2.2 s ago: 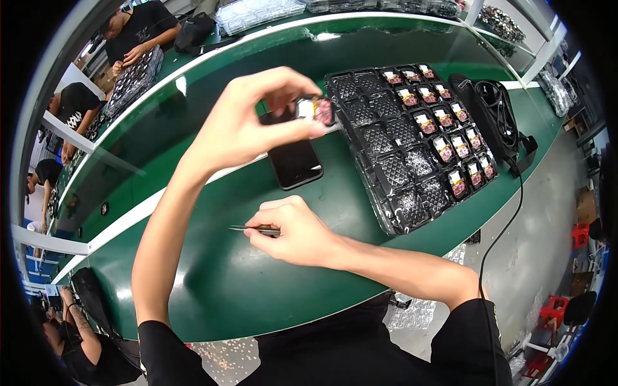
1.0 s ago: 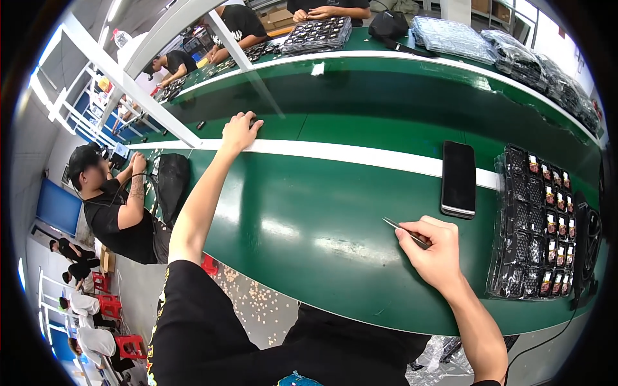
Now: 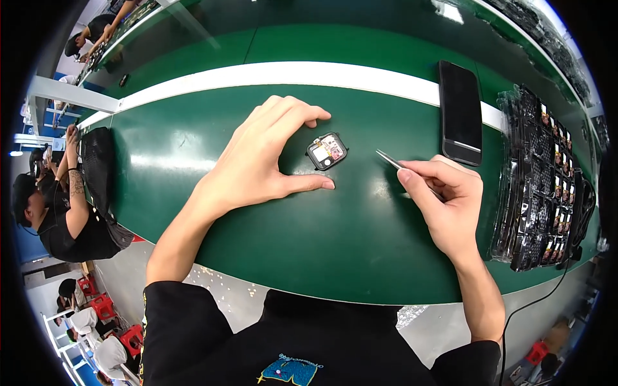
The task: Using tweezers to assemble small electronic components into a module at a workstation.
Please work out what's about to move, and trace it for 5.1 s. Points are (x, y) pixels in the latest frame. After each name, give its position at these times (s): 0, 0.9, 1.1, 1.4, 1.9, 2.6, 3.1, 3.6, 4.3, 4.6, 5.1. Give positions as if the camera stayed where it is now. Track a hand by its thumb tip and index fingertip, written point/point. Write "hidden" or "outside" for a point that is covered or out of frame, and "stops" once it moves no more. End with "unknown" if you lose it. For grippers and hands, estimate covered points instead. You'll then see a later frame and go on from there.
metal tweezers: (409, 175) (392, 197) (388, 195) (389, 192) (390, 195) (388, 195) (386, 194) (388, 195) (385, 191) (384, 192) (387, 196)
black module with red circuit board: (327, 152) (345, 182) (345, 183) (346, 184) (349, 182) (342, 186) (342, 186) (343, 184) (345, 182) (344, 183) (341, 187)
left hand: (317, 178)/(326, 119) (332, 204)/(346, 163) (332, 206)/(346, 163) (332, 208)/(347, 165) (334, 205)/(345, 163) (325, 211)/(340, 166) (329, 209)/(341, 165) (329, 208)/(340, 163) (330, 207)/(344, 163) (330, 210)/(341, 162) (328, 214)/(340, 166)
right hand: (402, 174)/(401, 165) (387, 195)/(386, 188) (383, 195)/(383, 189) (385, 192)/(382, 184) (386, 191)/(381, 177) (383, 195)/(379, 184) (383, 196)/(379, 185) (386, 196)/(382, 187) (384, 193)/(379, 179) (383, 191)/(379, 178) (383, 197)/(379, 186)

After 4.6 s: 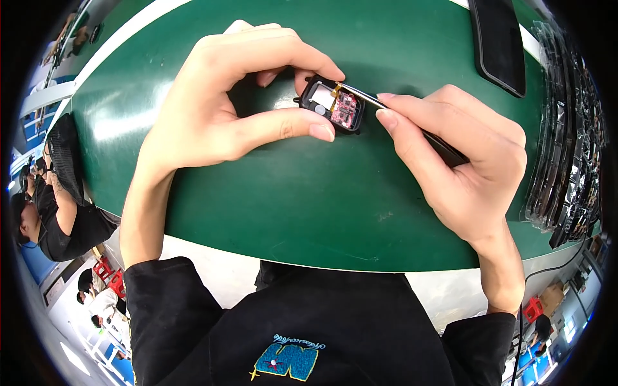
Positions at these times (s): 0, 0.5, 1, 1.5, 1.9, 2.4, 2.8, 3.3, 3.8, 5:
metal tweezers: (398, 118) (402, 124) (396, 126) (397, 130) (418, 104) (398, 95) (388, 101) (418, 105) (426, 100) (422, 119)
black module with red circuit board: (332, 104) (328, 111) (326, 115) (325, 116) (319, 112) hidden (588, 101) (589, 110) stops
black module with red circuit board: (95, 34) (95, 34) (95, 34) (95, 34) (95, 34) (95, 34) (95, 34) (95, 34) hidden (349, 96)
left hand: (315, 147)/(327, 75) (312, 154)/(326, 81) (309, 155)/(328, 90) (305, 152)/(329, 88) (305, 137)/(321, 82) unknown
right hand: (395, 116)/(389, 97) (395, 125)/(389, 109) (392, 127)/(385, 112) (395, 128)/(388, 113) (415, 103)/(412, 89) (392, 98)/(387, 87) (389, 108)/(383, 102) (408, 102)/(405, 86) (416, 95)/(415, 81) (417, 116)/(415, 107)

